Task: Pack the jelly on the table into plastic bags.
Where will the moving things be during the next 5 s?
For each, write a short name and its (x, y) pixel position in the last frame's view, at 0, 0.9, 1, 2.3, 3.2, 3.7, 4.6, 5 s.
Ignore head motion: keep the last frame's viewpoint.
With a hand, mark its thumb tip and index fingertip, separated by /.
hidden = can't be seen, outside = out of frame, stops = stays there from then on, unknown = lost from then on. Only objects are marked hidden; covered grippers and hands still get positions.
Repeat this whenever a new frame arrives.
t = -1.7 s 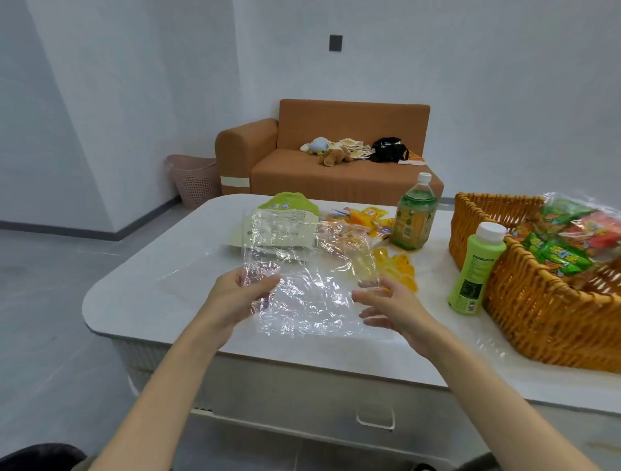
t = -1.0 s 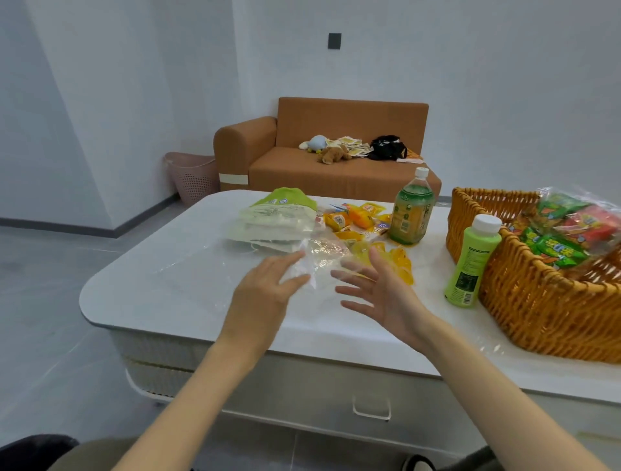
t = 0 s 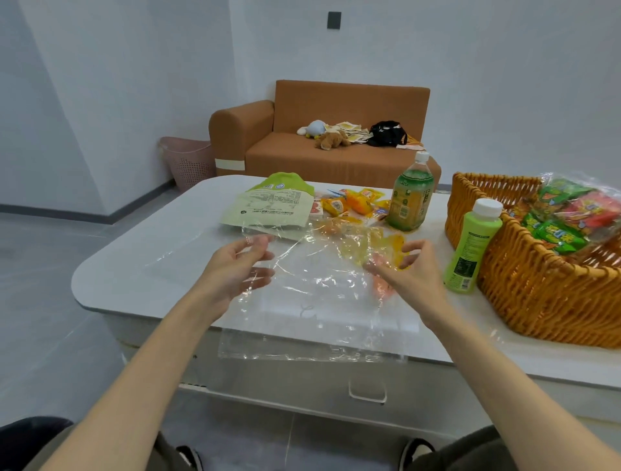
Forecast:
clear plastic bag: (315, 293) (324, 319) (325, 322) (305, 284) (297, 268) (289, 267) (309, 278) (320, 290)
pink jelly cup: (382, 288) (382, 288) (382, 288) (382, 288) (382, 288) (381, 289) (378, 290) (325, 309)
orange jelly cup: hidden (379, 271) (379, 271) (379, 271) (379, 271) (377, 270) (374, 268) (307, 272)
left hand: (267, 236)/(273, 238) (282, 218)/(305, 231) (292, 219)/(311, 231) (273, 219)/(267, 213) (219, 221)/(233, 219) (229, 216)/(240, 219) (256, 220)/(265, 225) (282, 240)/(293, 245)
right hand: (367, 259)/(399, 250) (313, 305)/(298, 254) (306, 300)/(292, 258) (273, 317)/(303, 237) (373, 248)/(374, 240) (370, 271)/(368, 255) (345, 270)/(342, 268) (306, 265)/(299, 270)

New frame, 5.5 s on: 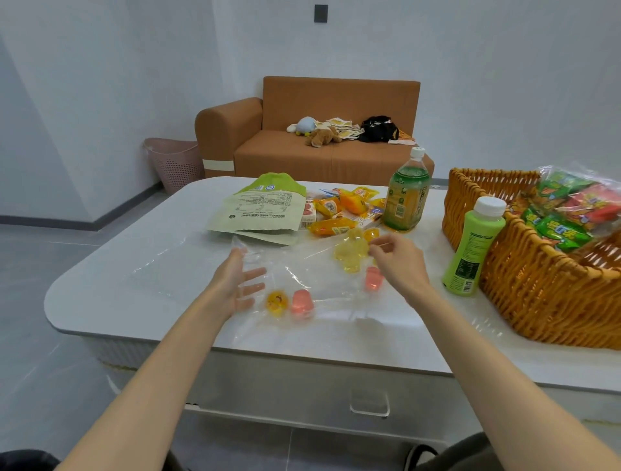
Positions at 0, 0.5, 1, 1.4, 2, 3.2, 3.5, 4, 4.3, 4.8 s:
clear plastic bag: (306, 286) (301, 291) (308, 289) (297, 286) (282, 286) (295, 278) (317, 273) (315, 275) (315, 263) (328, 232)
pink jelly cup: (302, 304) (302, 304) (302, 304) (294, 309) (286, 306) (304, 300) (325, 288) (316, 294) (324, 280) (317, 282)
orange jelly cup: (277, 303) (277, 303) (277, 303) (273, 303) (262, 302) (282, 302) (304, 296) (297, 297) (304, 285) (307, 299)
pink jelly cup: (374, 279) (373, 274) (390, 257) (331, 271) (317, 262) (294, 279) (309, 273) (306, 274) (319, 262) (296, 280)
orange jelly cup: hidden hidden hidden (316, 283) (302, 275) (309, 270) (317, 261) (319, 263) (342, 271) (336, 272)
left hand: (244, 248)/(251, 253) (236, 239)/(244, 248) (238, 236)/(244, 245) (246, 245)/(259, 255) (242, 246)/(252, 253) (260, 251)/(272, 259) (271, 254)/(287, 259) (265, 251)/(285, 258) (255, 232)/(276, 235) (241, 244)/(296, 256)
right hand: (373, 243)/(369, 241) (370, 271)/(380, 268) (386, 242)/(383, 251) (317, 265)/(309, 268) (318, 253)/(308, 268) (322, 242)/(320, 265) (336, 234)/(329, 239) (339, 220)/(339, 241) (340, 212)/(329, 207) (316, 190)/(319, 159)

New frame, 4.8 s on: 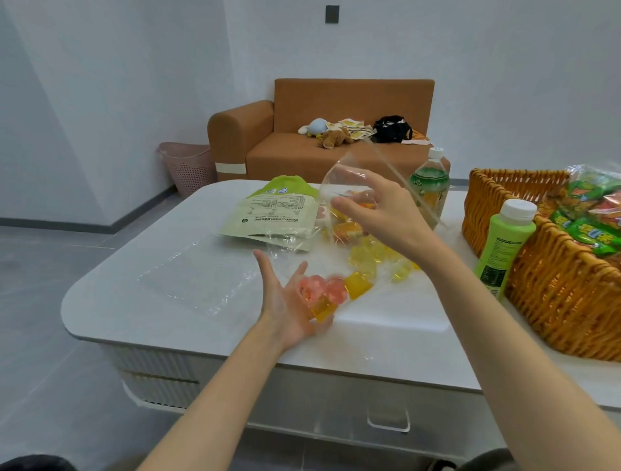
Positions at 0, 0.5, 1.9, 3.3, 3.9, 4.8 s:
clear plastic bag: (344, 238) (326, 251) (322, 299) (331, 295) (361, 315) (343, 296)
pink jelly cup: (333, 290) (308, 294) (287, 314) (311, 319) (306, 316) (299, 312)
orange jelly cup: (322, 308) (286, 305) (264, 315) (287, 317) (282, 310) (282, 310)
pink jelly cup: (311, 288) (298, 284) (279, 292) (304, 299) hidden hidden
orange jelly cup: (357, 285) (331, 293) (328, 302) stops
pale green jelly cup: (367, 270) (367, 270) (394, 273) (324, 282) stops
orange jelly cup: hidden hidden (413, 250) (413, 250) (411, 245) (427, 250)
left hand: (255, 250)/(310, 263) (307, 254)/(292, 250) (282, 252)/(284, 280) (310, 263)/(296, 266) (360, 290)/(362, 279) (342, 258)/(351, 256)
right hand: (333, 195)/(335, 162) (360, 213)/(371, 173) (376, 272)/(384, 263) (359, 277)/(349, 267) (407, 257)/(411, 262) (393, 257)/(404, 248)

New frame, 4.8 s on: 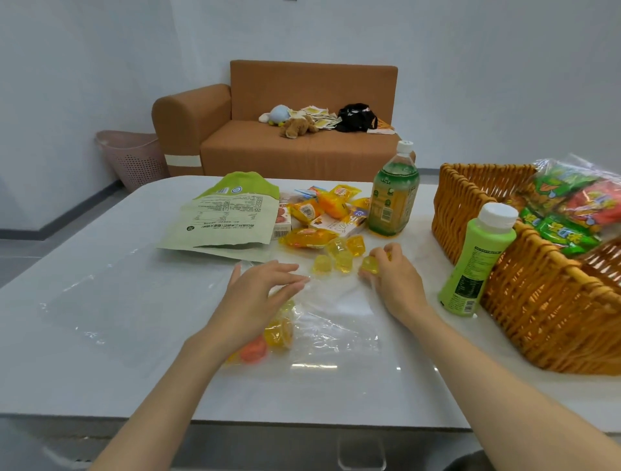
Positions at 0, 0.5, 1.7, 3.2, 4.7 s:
clear plastic bag: (306, 325) (318, 327) (287, 324) (299, 332) (293, 330)
pale green jelly cup: (369, 265) (388, 257) (309, 313) hidden hidden
pale green jelly cups: (333, 259) (333, 259) (333, 259) (325, 262) (370, 270)
orange jelly cup: (400, 263) (410, 265) (418, 282) stops
left hand: (302, 279)/(313, 275) (311, 308)/(311, 274) (240, 257)/(247, 241) (313, 312)/(315, 309) (301, 269)/(299, 267)
right hand: (362, 267)/(374, 254) (378, 252)/(390, 248) (322, 304)/(317, 290) (313, 272)/(314, 255) (339, 248)/(344, 257)

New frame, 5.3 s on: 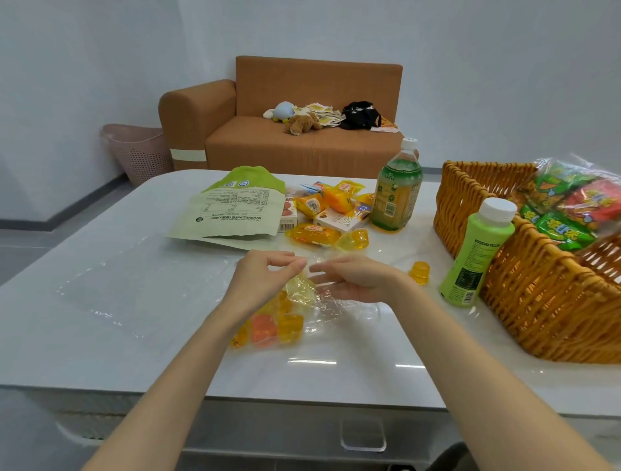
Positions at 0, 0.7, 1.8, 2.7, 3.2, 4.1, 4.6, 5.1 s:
clear plastic bag: (296, 311) (310, 305) (297, 305) (303, 309) (305, 306) (297, 303) (300, 307) (290, 303)
pale green jelly cups: (309, 289) hidden (297, 294) hidden hidden hidden hidden hidden
orange jelly cup: (357, 239) (356, 238) (365, 287) (325, 304) (325, 304) (325, 304) (325, 304) hidden
orange jelly cup: (419, 273) (419, 273) (419, 273) (419, 273) (415, 272) (328, 276) (324, 291) hidden
left hand: (308, 258)/(307, 256) (311, 291)/(319, 271) (306, 263)/(312, 259) (314, 264)/(317, 261) (316, 273)/(318, 265) (285, 254)/(288, 246) (280, 284)/(271, 256) (330, 355)/(338, 321)
right hand: (316, 266)/(307, 272) (358, 239)/(360, 229) (353, 274)/(345, 280) (330, 289)/(332, 299) (418, 274)/(413, 253) (343, 286)/(328, 271) (352, 284)/(344, 274) (334, 272)/(340, 265)

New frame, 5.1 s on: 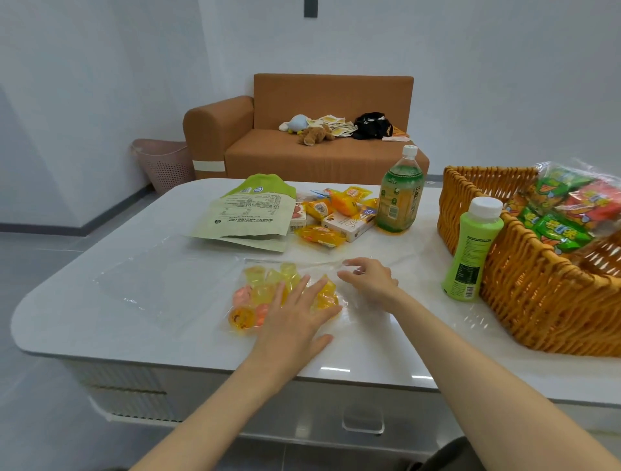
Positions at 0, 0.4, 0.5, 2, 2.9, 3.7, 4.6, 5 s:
clear plastic bag: (296, 294) (302, 287) (324, 276) (317, 280) (324, 304) (324, 309) stops
left hand: (330, 340)/(339, 309) (335, 305)/(338, 305) (314, 275)/(318, 270) (279, 275)/(289, 278) (271, 348)/(300, 334) (288, 352)/(296, 311) (271, 340)/(281, 351) (268, 335)/(266, 346)
right hand: (338, 267)/(344, 262) (355, 250)/(354, 255) (369, 239)/(367, 243) (366, 273)/(358, 264) (384, 344)/(375, 324) (385, 321)/(375, 326) (379, 342)/(378, 349) (371, 329)/(375, 340)

